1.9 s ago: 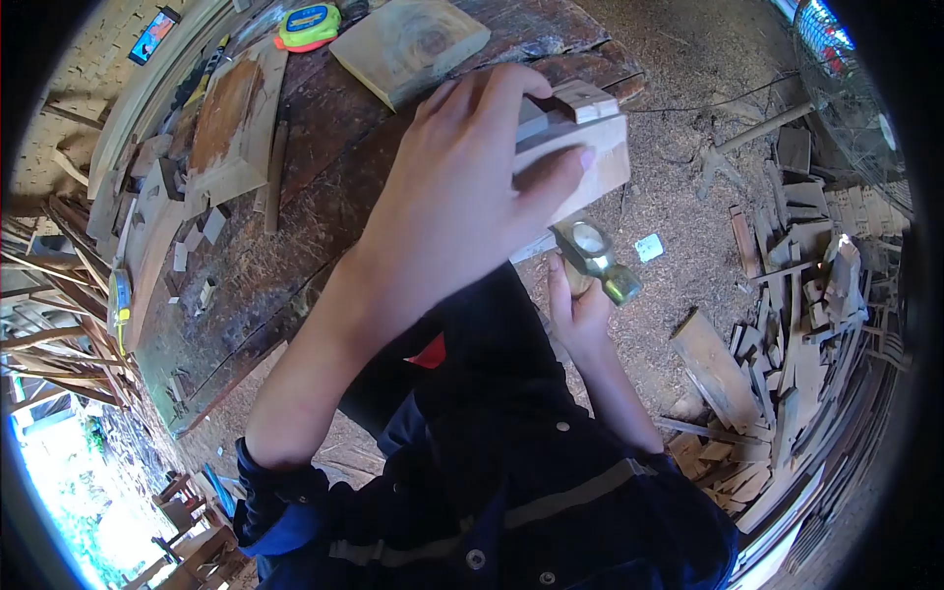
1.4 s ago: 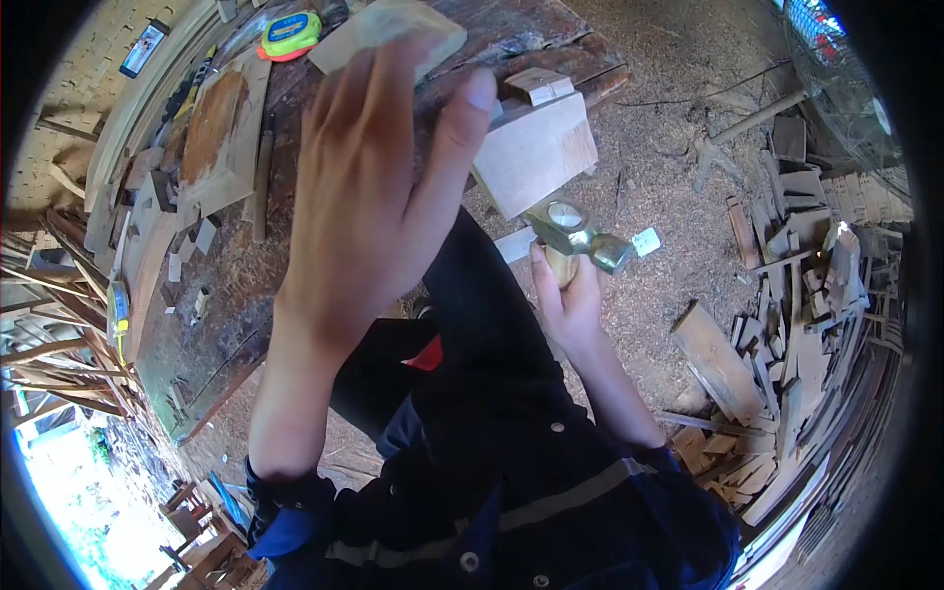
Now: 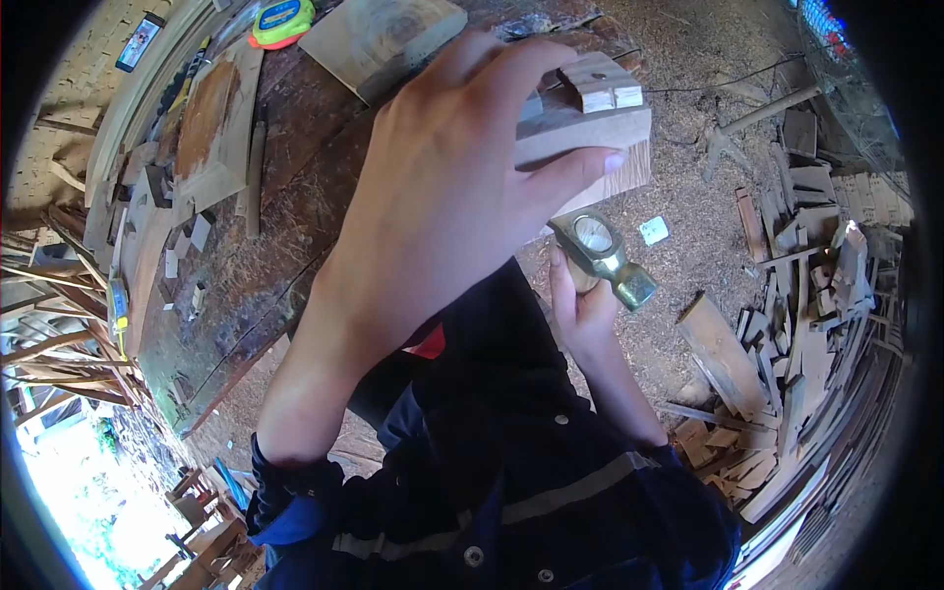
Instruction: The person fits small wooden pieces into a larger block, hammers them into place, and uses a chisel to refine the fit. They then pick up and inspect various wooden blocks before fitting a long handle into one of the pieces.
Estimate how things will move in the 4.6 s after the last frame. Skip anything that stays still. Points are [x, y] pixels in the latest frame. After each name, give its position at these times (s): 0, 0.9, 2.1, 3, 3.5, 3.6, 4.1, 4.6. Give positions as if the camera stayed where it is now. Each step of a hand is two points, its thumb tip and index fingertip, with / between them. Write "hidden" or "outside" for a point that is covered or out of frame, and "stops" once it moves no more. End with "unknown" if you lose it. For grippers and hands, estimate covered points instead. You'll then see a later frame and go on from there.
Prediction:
claw hammer with wooden handle: [590, 265] [643, 374] [510, 255] [255, 301] [199, 267] [179, 278] [184, 227] [81, 257]
wooden block with fitted small pieces: [590, 136] [694, 154] [205, 214] [175, 294] [167, 285] [162, 289] [166, 290] [181, 281]
left hand: [589, 158]/[571, 70] [690, 245]/[684, 102] [132, 225]/[197, 206] [99, 284]/[160, 222] [100, 274]/[152, 223] [97, 278]/[148, 224] [96, 300]/[152, 219] [117, 293]/[183, 226]
right hand: [545, 264]/[554, 245] [528, 268]/[531, 266] [498, 278]/[496, 219] [263, 363]/[259, 273] [237, 281]/[159, 243] [215, 282]/[132, 252] [216, 252]/[149, 194] [92, 265]/[55, 240]

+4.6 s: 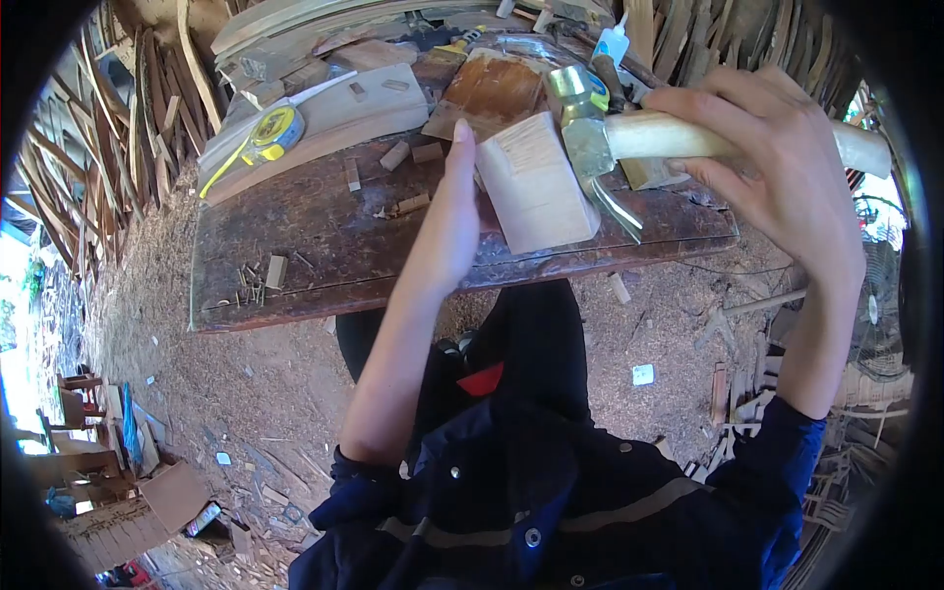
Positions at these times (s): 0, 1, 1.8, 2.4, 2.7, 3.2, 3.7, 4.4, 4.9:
claw hammer with wooden handle: [676, 136] [546, 145] [338, 165] [420, 124] [262, 174] [391, 159] [355, 129] [389, 184] [458, 211]
wooden block with fitted small pieces: [534, 184] [391, 236] [300, 250] [296, 247] [288, 249] [298, 240] [301, 239] [324, 278] [342, 279]
left hand: [455, 121]/[522, 150] [286, 137]/[354, 157] [295, 204]/[288, 217] [285, 223]/[283, 225] [343, 268]/[273, 215] [354, 263]/[277, 217] [357, 271]/[277, 215] [351, 279]/[289, 238] [369, 281]/[308, 264]
right hand: [701, 163]/[668, 99] [546, 204]/[590, 91] [334, 217]/[331, 129] unknown

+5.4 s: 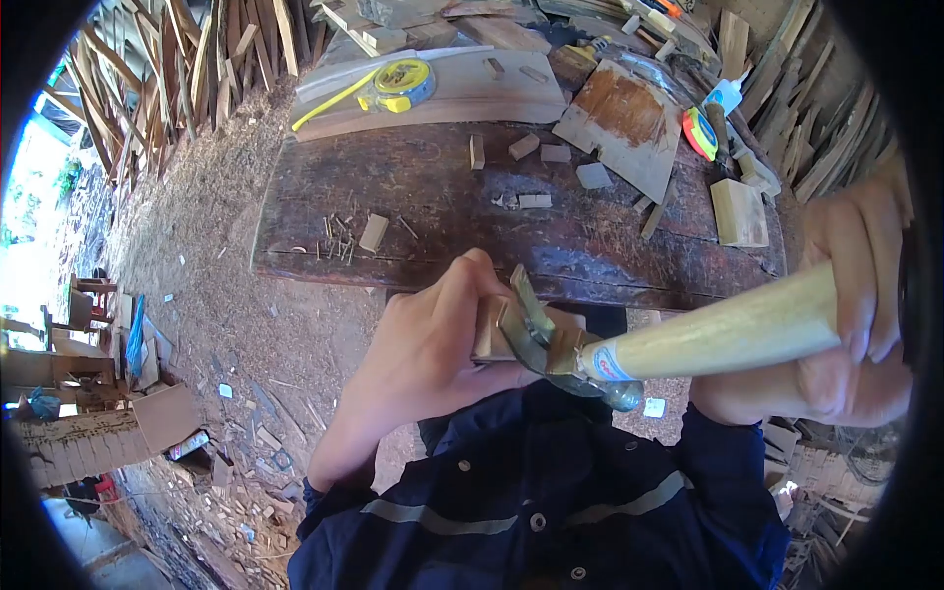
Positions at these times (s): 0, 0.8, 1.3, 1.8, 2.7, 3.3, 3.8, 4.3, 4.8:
claw hammer with wooden handle: [701, 339] [686, 388] [683, 402] [712, 373] [686, 221] [693, 176] [704, 192] [637, 167] [580, 160]
wooden block with fitted small pieces: [509, 332] [507, 424] [492, 442] [520, 421] [479, 249] [496, 216] [513, 217] [475, 217] [454, 228]
left hand: [530, 371]/[490, 287] [499, 475]/[517, 381] [486, 488]/[527, 399] [524, 475]/[535, 379] [530, 302]/[462, 211] [532, 256]/[498, 176] [542, 258]/[518, 177] [510, 264]/[446, 143] [493, 267]/[428, 173]

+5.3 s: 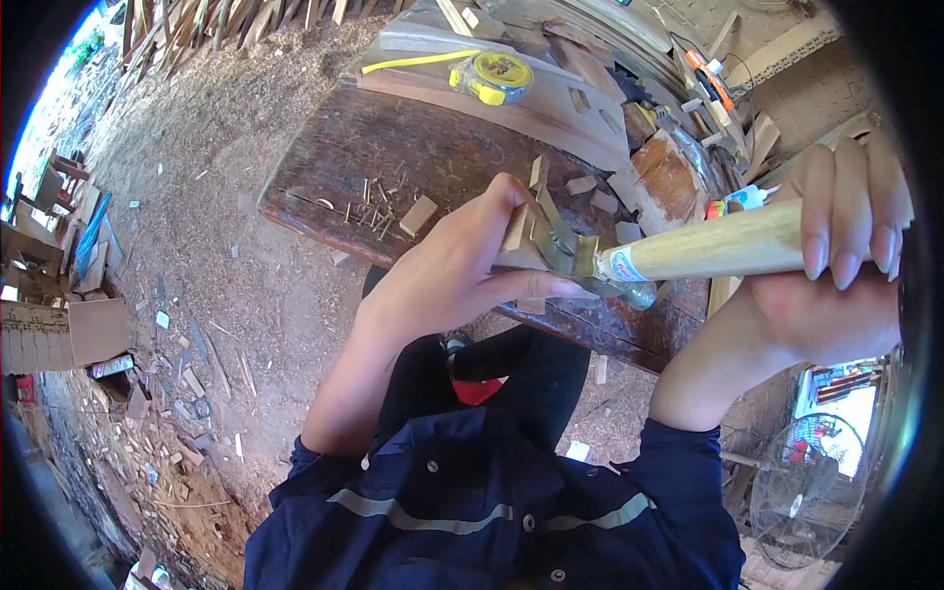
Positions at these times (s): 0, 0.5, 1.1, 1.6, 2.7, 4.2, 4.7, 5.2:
claw hammer with wooden handle: [705, 248] [704, 265] [736, 241] [728, 267] [753, 291] [772, 258] [665, 245] [656, 251]
wooden block with fitted small pieces: [525, 248] [535, 248] [531, 249] [537, 247] [589, 243] [598, 238] [534, 221] [545, 232]
left hand: [556, 303]/[524, 198] [555, 312]/[528, 206] [549, 299]/[520, 198] [561, 295]/[532, 199] [572, 217]/[575, 166] [505, 206]/[547, 154] [488, 180]/[507, 168] [493, 193]/[508, 192]

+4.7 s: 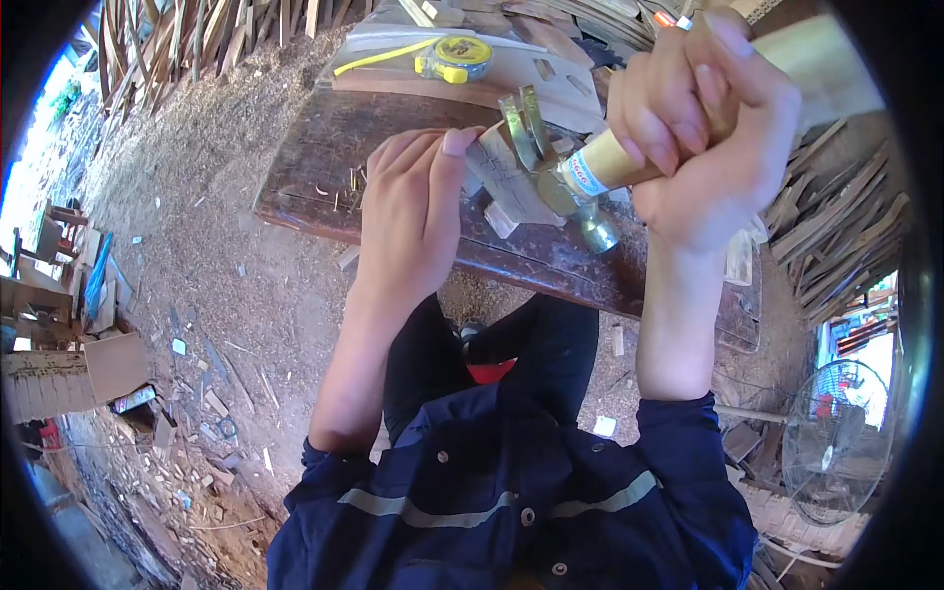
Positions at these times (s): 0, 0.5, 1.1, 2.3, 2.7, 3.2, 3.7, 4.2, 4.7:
claw hammer with wooden handle: [612, 159] [595, 168] [634, 162] [752, 221] [751, 238] [754, 286] [766, 273] [792, 293] [823, 306]
wooden block with fitted small pieces: [504, 177] [517, 187] [517, 188] [674, 186] [604, 217] [609, 264] [608, 193] [638, 157] [657, 190]
left hand: [452, 144]/[474, 134] [461, 156]/[479, 157] [471, 151]/[478, 144] [514, 161]/[559, 146] [625, 284]/[592, 127] [592, 296]/[613, 223] [596, 207]/[607, 164] [650, 183]/[629, 135] [654, 208]/[664, 162]
right hand: [773, 42]/[719, 59] [746, 20]/[701, 71] outside/[678, 17] [810, 176]/[804, 200] [844, 203]/[832, 224] [866, 275]/[841, 284] [845, 266]/[823, 276] [846, 288]/[830, 297] [840, 298]/[835, 305]

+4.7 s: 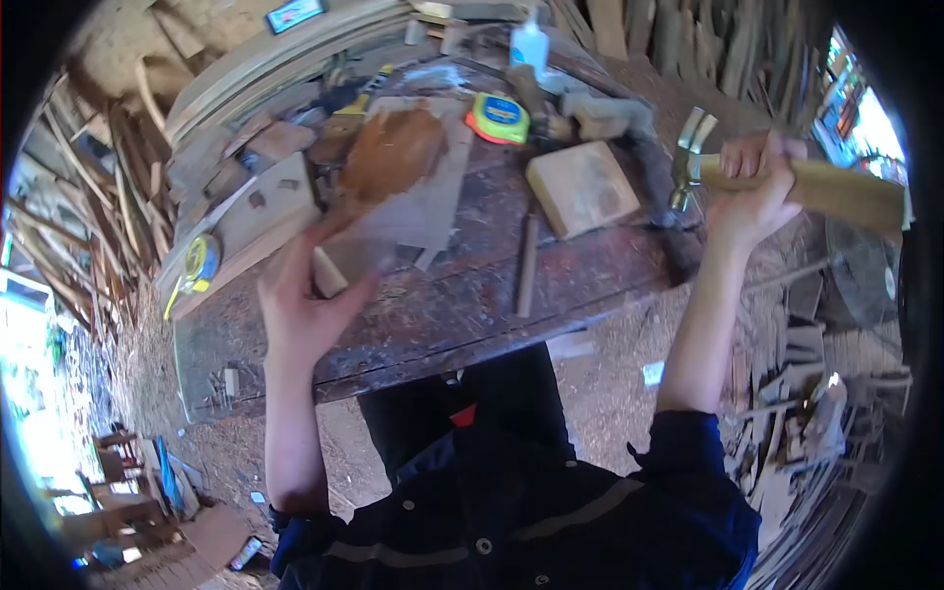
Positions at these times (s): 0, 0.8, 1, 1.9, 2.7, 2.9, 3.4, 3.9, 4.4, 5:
claw hammer with wooden handle: [745, 173] [663, 208] [650, 211] [642, 264] [642, 239] stops
wooden block with fitted small pieces: [357, 251] [368, 277] [370, 282] [366, 285] [326, 257] [329, 249] [348, 245] [342, 233] [322, 217] [393, 228]
left hand: [374, 267]/[340, 221] [353, 299]/[354, 250] [357, 304]/[356, 257] [355, 312]/[358, 266] [304, 277]/[306, 241] [304, 276]/[310, 239] [324, 272]/[327, 224] [329, 276]/[313, 213] [322, 247]/[287, 201] [387, 261]/[357, 217]
right hand: [768, 137]/[769, 153] [626, 220]/[633, 202] [615, 233]/[624, 207] [650, 272]/[636, 242] [340, 304]/[308, 207] [350, 296]/[315, 204] [358, 297]/[325, 216] [351, 284]/[326, 196] [336, 195]/[339, 111] [639, 209]/[662, 182]

